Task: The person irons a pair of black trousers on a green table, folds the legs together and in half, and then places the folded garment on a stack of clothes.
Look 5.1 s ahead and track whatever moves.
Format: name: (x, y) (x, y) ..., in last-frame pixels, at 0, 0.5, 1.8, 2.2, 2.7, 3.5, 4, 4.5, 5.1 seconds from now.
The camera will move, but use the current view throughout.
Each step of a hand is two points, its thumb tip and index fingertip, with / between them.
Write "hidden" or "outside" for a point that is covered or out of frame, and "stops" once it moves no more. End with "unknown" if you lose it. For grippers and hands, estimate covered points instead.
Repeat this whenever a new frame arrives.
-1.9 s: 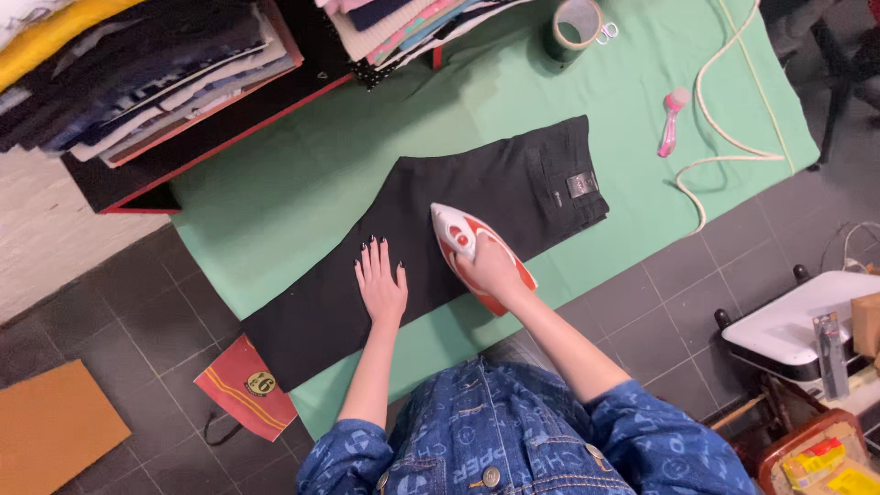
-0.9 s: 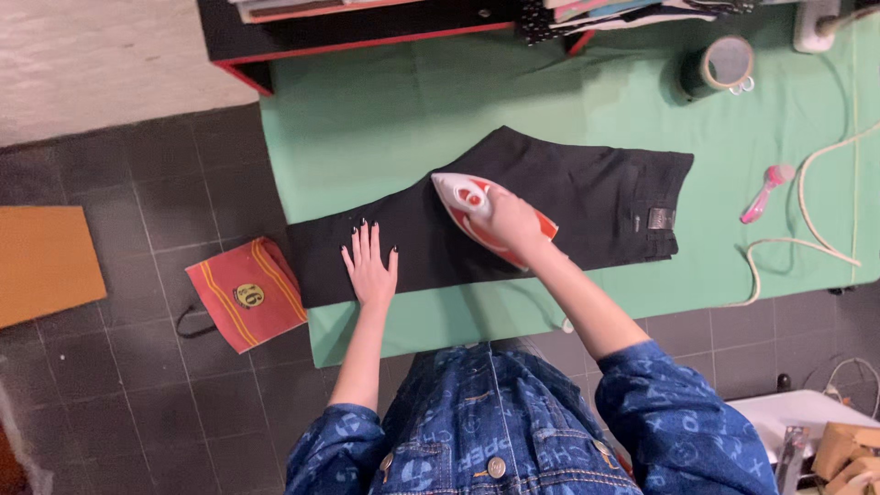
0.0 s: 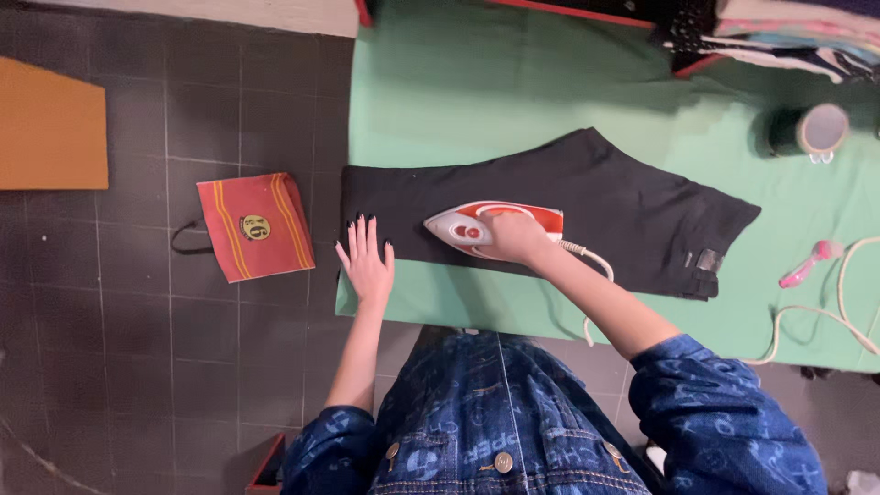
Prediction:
red and white iron: (495, 231) (445, 223) (664, 296) (790, 317) (857, 251) (824, 281) (829, 286) stops
black trousers: (557, 206) (557, 206) (557, 206) (557, 206) (557, 206) (557, 206) (557, 206) (555, 215) (566, 225)
left hand: (387, 243)/(373, 219) (343, 243)/(353, 254) (496, 230)/(498, 202) (563, 243)/(570, 208) (564, 243)/(567, 205) (559, 238)/(558, 202) (481, 195)/(477, 163) (434, 197)/(426, 173) (414, 204)/(406, 182)
right hand: (477, 251)/(480, 223) (421, 245)/(438, 217) (654, 296)/(675, 282) (775, 326)/(786, 331) (836, 264)/(845, 273) (783, 287)/(819, 291) (692, 260)/(711, 250) (652, 212)/(673, 183) (690, 230)/(690, 200)

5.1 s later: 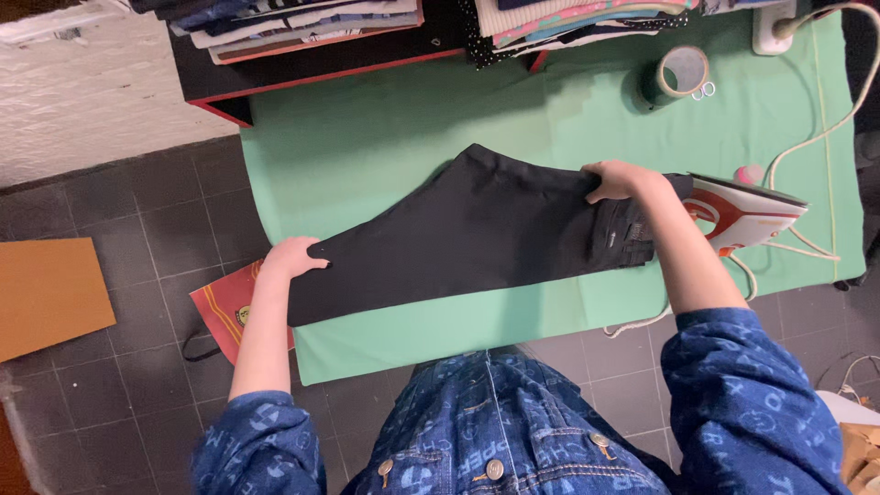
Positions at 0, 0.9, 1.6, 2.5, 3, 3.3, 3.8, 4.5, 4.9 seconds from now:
black trousers: (470, 237) (454, 212) (457, 235) (454, 227) (460, 232) (454, 232) (451, 242) (450, 255) (450, 255)
left hand: (327, 263)/(318, 245) (263, 293)/(271, 289) (245, 302)/(246, 288) (268, 306)/(268, 290) (376, 285)/(377, 294) (405, 288)/(393, 299) (420, 296)/(409, 295) (464, 265)/(456, 235) (451, 259)/(436, 228)
right hand: (585, 203)/(580, 174) (603, 204)/(587, 192) (603, 231)/(586, 212) (590, 259)/(577, 234) (612, 233)/(621, 244) (602, 221)/(605, 225) (598, 247)/(609, 241) (498, 233)/(506, 202) (547, 218)/(557, 185)

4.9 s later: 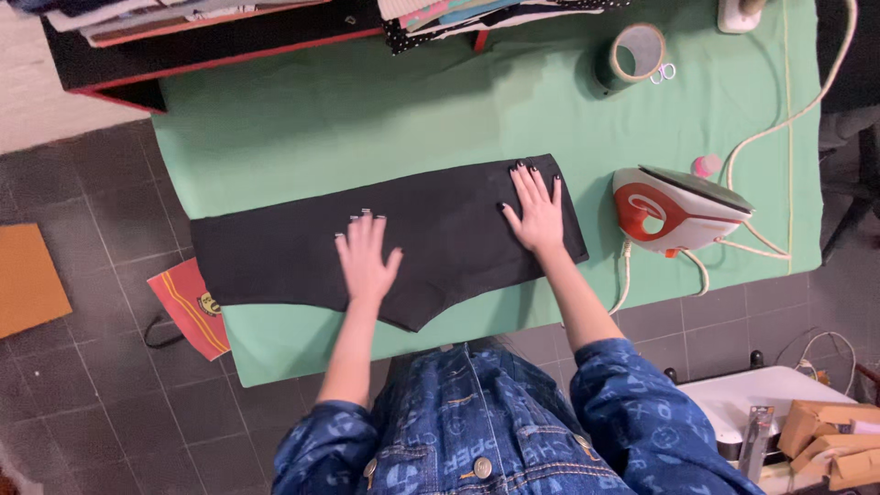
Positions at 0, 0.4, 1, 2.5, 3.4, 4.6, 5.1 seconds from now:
left hand: (399, 250)/(382, 218) (406, 238)/(395, 207) (246, 288)/(209, 287) (199, 299)/(163, 301) (215, 230)/(190, 209) (210, 248)/(195, 235) (321, 262)/(317, 237)
right hand: (500, 205)/(511, 170) (457, 235)/(455, 204) (473, 234)/(476, 202) (352, 267)/(357, 231) (371, 240)/(374, 207) (418, 216)/(419, 182) (425, 213)/(437, 181)

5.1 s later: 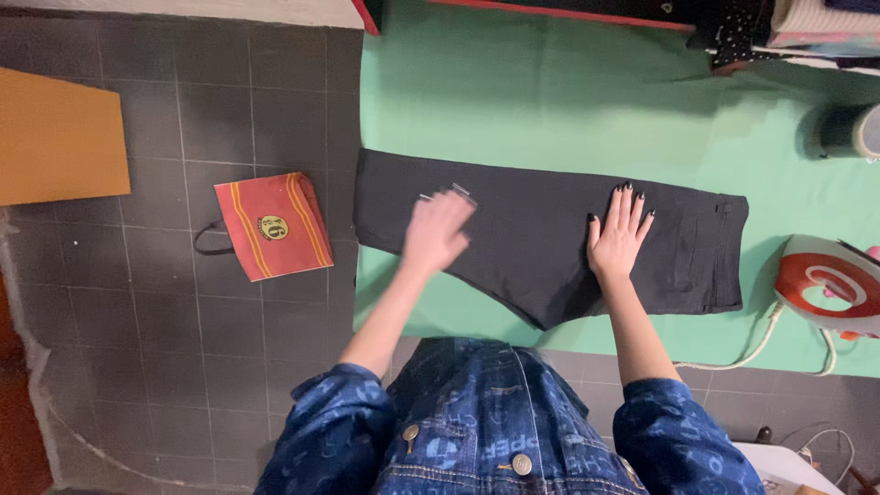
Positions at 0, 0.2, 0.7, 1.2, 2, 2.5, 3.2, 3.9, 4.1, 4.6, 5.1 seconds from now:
red and white iron: (832, 285) (832, 285) (832, 285) (832, 285) (832, 285) (829, 288) (704, 281) (649, 250) (641, 265) (610, 263) (629, 272)
left hand: (467, 231)/(472, 205) (431, 210)/(422, 182) (357, 187)/(329, 167) (404, 204)/(391, 174) (514, 253)/(514, 220) (570, 266)/(569, 228) (568, 266)/(568, 227) (562, 268)/(564, 233) (557, 271)/(562, 237) (525, 269)/(532, 241) (524, 266)/(523, 237)
right hand: (592, 217)/(617, 188) (593, 216)/(618, 188) (591, 215)/(616, 188) (627, 229)/(661, 206) (724, 319)/(753, 314) (800, 297)/(827, 303) (719, 302)/(738, 285) (644, 249)/(661, 254) (639, 264)/(654, 268) (609, 260)/(620, 260) (629, 272)/(644, 269)

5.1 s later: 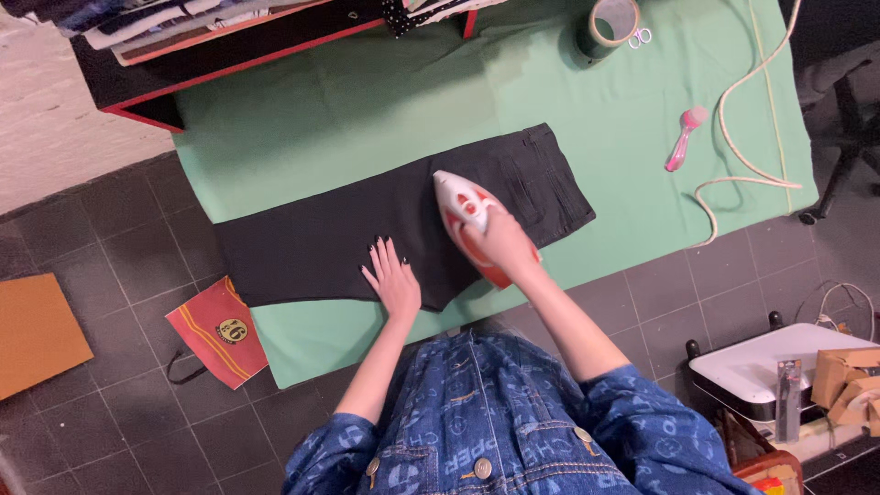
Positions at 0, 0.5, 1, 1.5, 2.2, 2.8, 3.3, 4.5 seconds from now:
red and white iron: (481, 228) (541, 202) (477, 241) (428, 210) (419, 272) (386, 254) (365, 230) (290, 250)
left hand: (403, 264)/(389, 240) (467, 250)/(456, 217) (417, 256)/(399, 228) (391, 279)/(372, 254) (375, 298)/(354, 274) (352, 314)/(340, 295) (324, 320)/(309, 307) (303, 330)/(284, 317)
right hand: (464, 228)/(484, 220) (533, 198)/(555, 199) (458, 248)/(475, 234) (414, 206)/(435, 201) (402, 287)/(420, 267) (367, 268)/(384, 245) (352, 242)/(363, 216) (275, 265)/(289, 238)

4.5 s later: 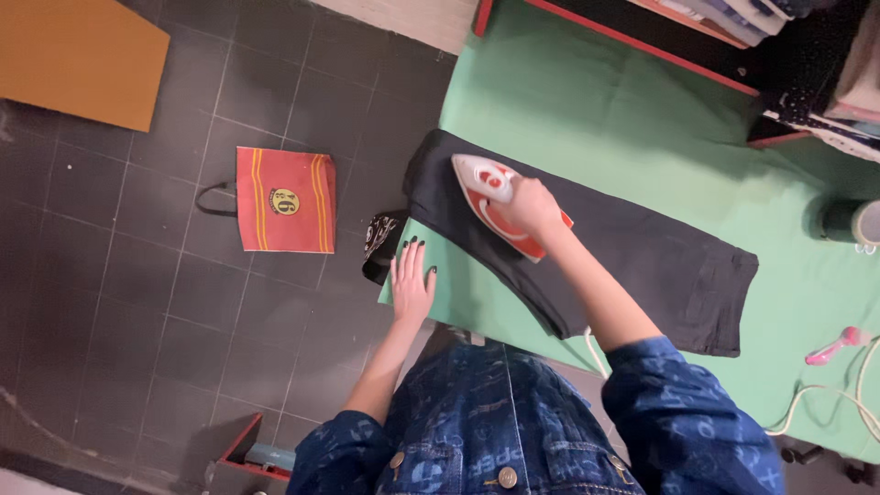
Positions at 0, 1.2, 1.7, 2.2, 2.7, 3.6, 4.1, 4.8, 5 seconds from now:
red and white iron: (507, 205) (561, 272) (707, 334) (819, 378) outside outside (857, 353) stops
left hand: (433, 268)/(423, 246) (436, 268)/(427, 248) (544, 275)/(553, 251) (591, 283)/(601, 249) (590, 281)/(600, 248) (601, 268)/(600, 241) (602, 270)/(602, 242) (590, 289)/(599, 260) (582, 294)/(591, 264)
right hand: (489, 208)/(507, 193) (537, 277)/(552, 258) (681, 330)/(697, 336) (780, 380)/(789, 393) (836, 343)/(844, 354) (824, 336)/(844, 344) (808, 356)/(833, 359) (739, 362)/(783, 370) (674, 331)/(703, 316)

